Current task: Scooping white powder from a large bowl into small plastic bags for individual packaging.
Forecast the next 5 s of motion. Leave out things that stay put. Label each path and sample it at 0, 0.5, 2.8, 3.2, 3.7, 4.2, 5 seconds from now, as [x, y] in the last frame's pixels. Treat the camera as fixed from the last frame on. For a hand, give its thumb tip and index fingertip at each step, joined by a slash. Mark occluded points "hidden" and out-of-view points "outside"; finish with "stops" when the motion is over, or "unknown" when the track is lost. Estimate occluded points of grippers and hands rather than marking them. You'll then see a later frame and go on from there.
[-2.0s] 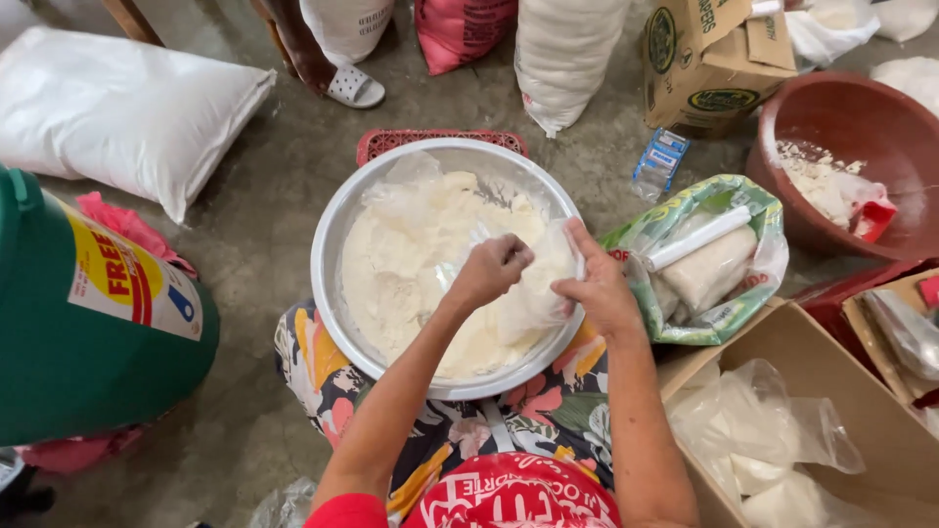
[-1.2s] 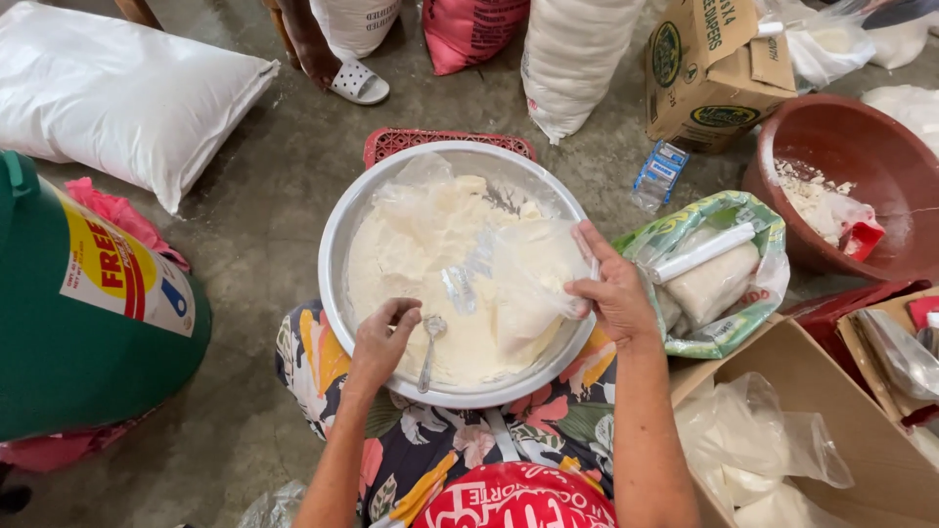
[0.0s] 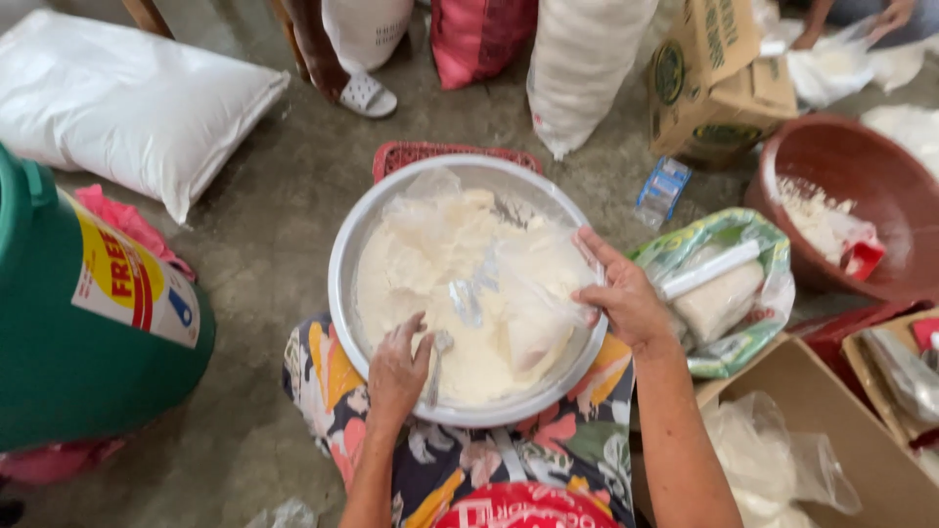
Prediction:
clear plastic bag filled with white powder: [543, 298] [563, 286] hidden hidden hidden hidden hidden
empty clear plastic bag: [425, 204] [425, 204] [425, 204] [425, 204] [425, 204] [425, 204] [455, 187]
left hand: [429, 338]/[423, 313] [425, 344]/[417, 320] [385, 305]/[377, 275] [535, 285]/[533, 239] [450, 222]/[471, 218] [391, 263]/[385, 246] [406, 239]/[371, 210]
right hand: [575, 298]/[585, 228] [625, 299]/[628, 225] unknown

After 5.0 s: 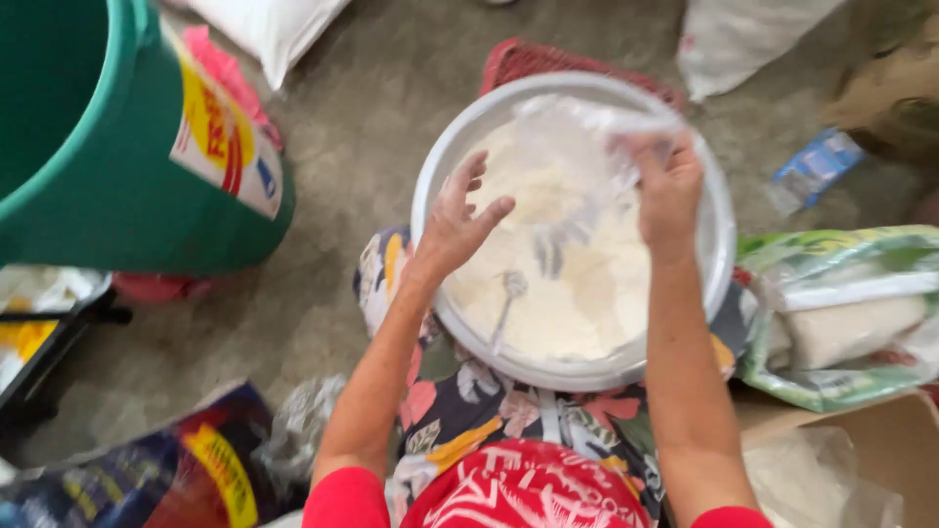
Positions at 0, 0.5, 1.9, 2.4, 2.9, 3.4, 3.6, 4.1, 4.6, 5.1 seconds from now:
empty clear plastic bag: [590, 154] [630, 224] hidden hidden [524, 246] [592, 235] [589, 237] [622, 250] [606, 244] [596, 243]
left hand: [514, 201]/[483, 154] [563, 160]/[559, 174] [723, 339]/[729, 322] [709, 207]/[700, 193] [561, 193]/[555, 196] [574, 230]/[564, 201] [582, 220]/[570, 214] [628, 227]/[615, 215] [630, 201]/[627, 199] [533, 160]/[529, 168]
right hand: [629, 138]/[636, 145] [717, 243]/[730, 248] unknown

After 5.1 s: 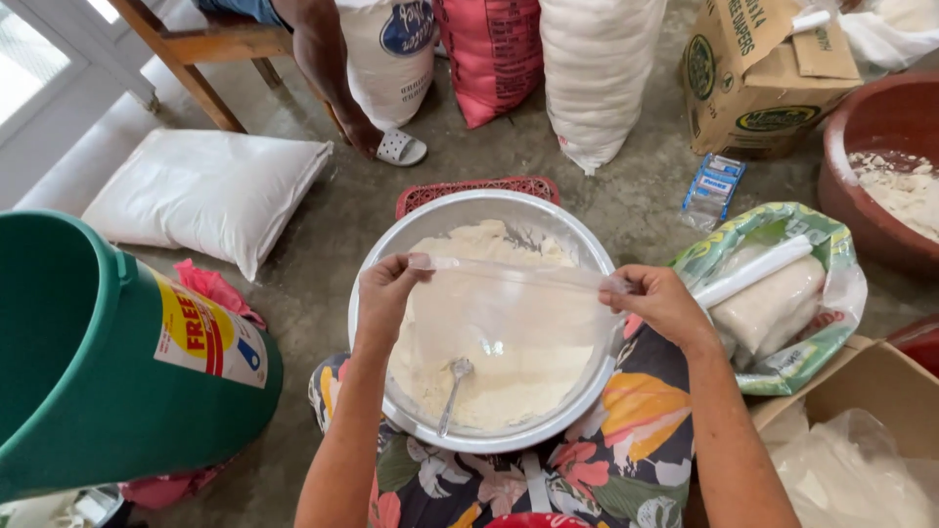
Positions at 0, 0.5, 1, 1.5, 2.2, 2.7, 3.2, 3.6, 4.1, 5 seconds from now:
empty clear plastic bag: [509, 305] [503, 295] [509, 308] [503, 320] [511, 301] [429, 294] [447, 325] [485, 316] [483, 316] [506, 316]
left hand: [426, 260]/[428, 266] [418, 255]/[420, 267] [416, 275]/[419, 278] [417, 288]/[417, 286] [435, 295]/[435, 303] [395, 279]/[391, 283] unknown
right hand: [605, 302]/[607, 293] [607, 280]/[607, 292] [606, 278]/[606, 295] [587, 299]/[594, 302] [595, 294]/[602, 300] [584, 280]/[594, 279] [505, 225]/[518, 208] [456, 293]/[444, 274] [488, 303]/[490, 293] [516, 297]/[523, 303]

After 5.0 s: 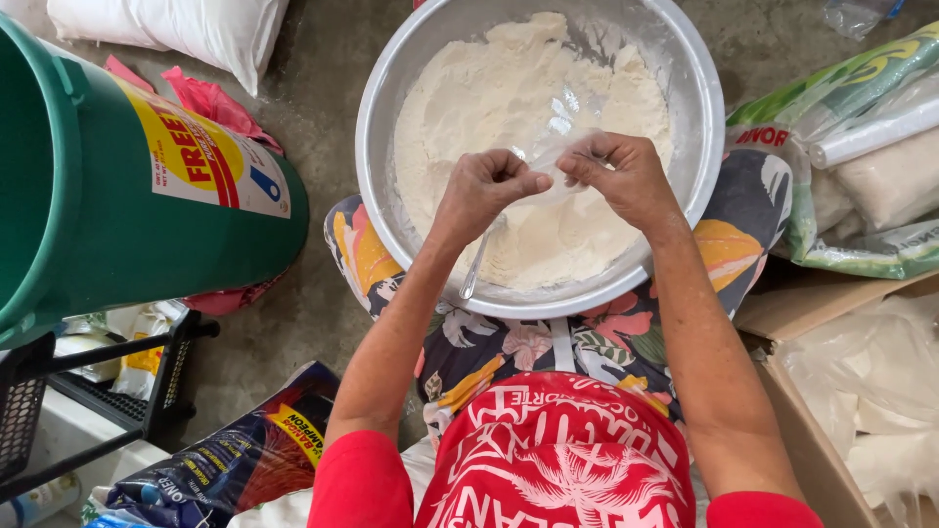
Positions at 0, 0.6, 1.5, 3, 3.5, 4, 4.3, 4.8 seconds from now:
empty clear plastic bag: [543, 188] [545, 200] [557, 184] [549, 200] [560, 195] [541, 202] [538, 212] [533, 204]
left hand: [546, 183]/[529, 186] [542, 159]/[529, 177] [547, 159]/[540, 162] [561, 190]/[559, 184] [550, 197]/[550, 192] [539, 191]/[538, 194] [542, 199]/[539, 201] [551, 199]/[548, 193]
right hand: [560, 163]/[567, 170] [544, 184]/[550, 166] [568, 152]/[634, 94] [564, 182]/[576, 180] [585, 177]/[589, 184] [564, 191]/[562, 179] [563, 187]/[563, 188] [567, 185]/[568, 188]

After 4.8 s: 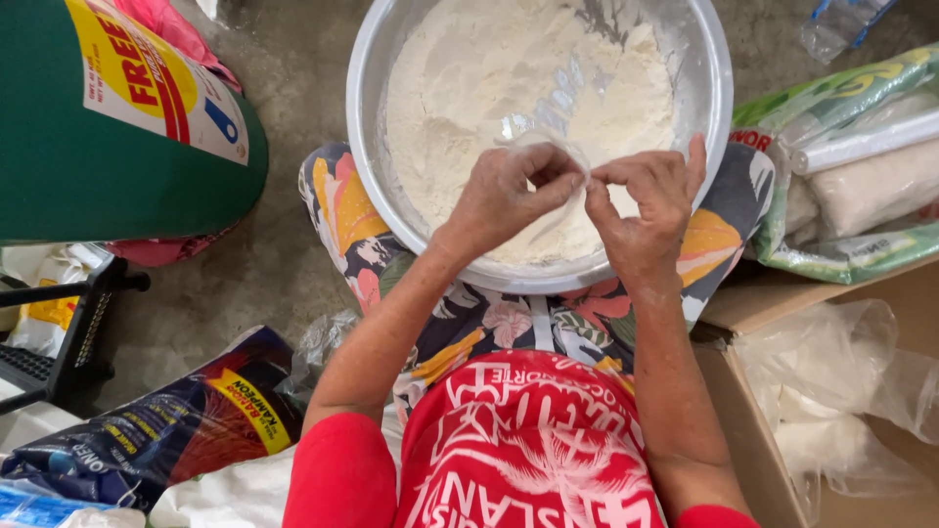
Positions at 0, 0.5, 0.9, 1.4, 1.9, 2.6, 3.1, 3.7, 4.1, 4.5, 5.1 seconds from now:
empty clear plastic bag: [553, 188] [557, 177] [592, 213] [610, 239] [625, 244] [615, 247] [634, 252] [640, 227] [636, 238] [688, 226] [682, 253]
left hand: [577, 186]/[571, 179] [565, 176]/[552, 169] [592, 181]/[592, 164] [640, 194]/[621, 187] [655, 207]/[666, 164] [647, 155]/[640, 180] [670, 190]/[643, 194] [676, 185]/[659, 180] [671, 191]/[648, 201] [628, 205]/[626, 192] [738, 224]/[733, 212]
right hand: [591, 173]/[592, 176] [595, 178]/[603, 179] [644, 203]/[638, 182] [673, 217]/[675, 205] [673, 214]/[671, 213] [645, 214]/[650, 220] [648, 218]/[650, 220] [647, 226]/[651, 231] [655, 222]/[646, 249] [761, 228]/[753, 223] [720, 346]/[759, 337]

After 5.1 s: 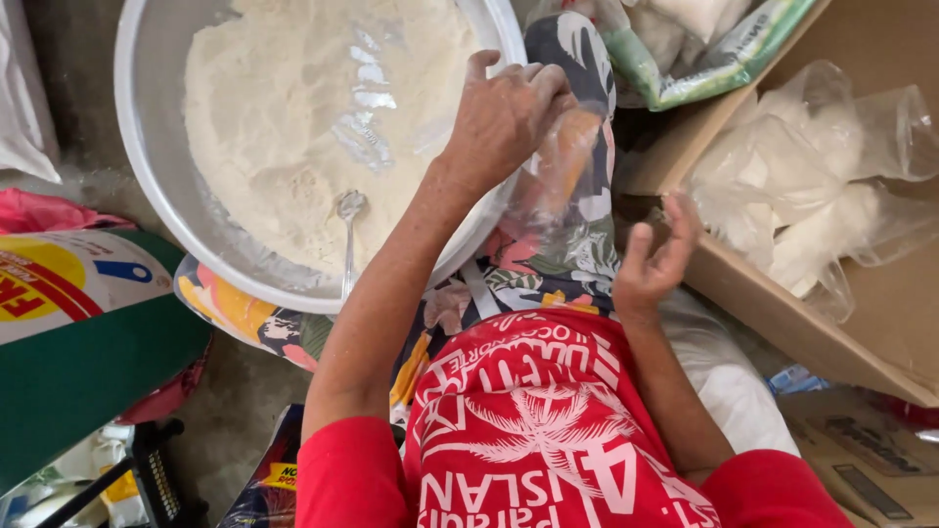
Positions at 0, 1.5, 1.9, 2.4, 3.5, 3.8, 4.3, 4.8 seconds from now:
empty clear plastic bag: [536, 161] [519, 112] [527, 151] [499, 160] [517, 173] [506, 168] [502, 171] [498, 175]
left hand: [568, 99]/[555, 91] [340, 119]/[401, 98] [418, 178]/[420, 190] [449, 145]/[446, 151] [544, 189]/[536, 175] [550, 198]/[541, 179] [546, 212]/[541, 196] [540, 212]/[545, 202]
right hand: [634, 224]/[661, 194] [627, 111]/[637, 100] [647, 122]/[646, 144] [560, 146]/[576, 145] [616, 162]/[579, 185] [577, 198]/[576, 195] [566, 203]/[568, 195] [563, 206]/[563, 197]

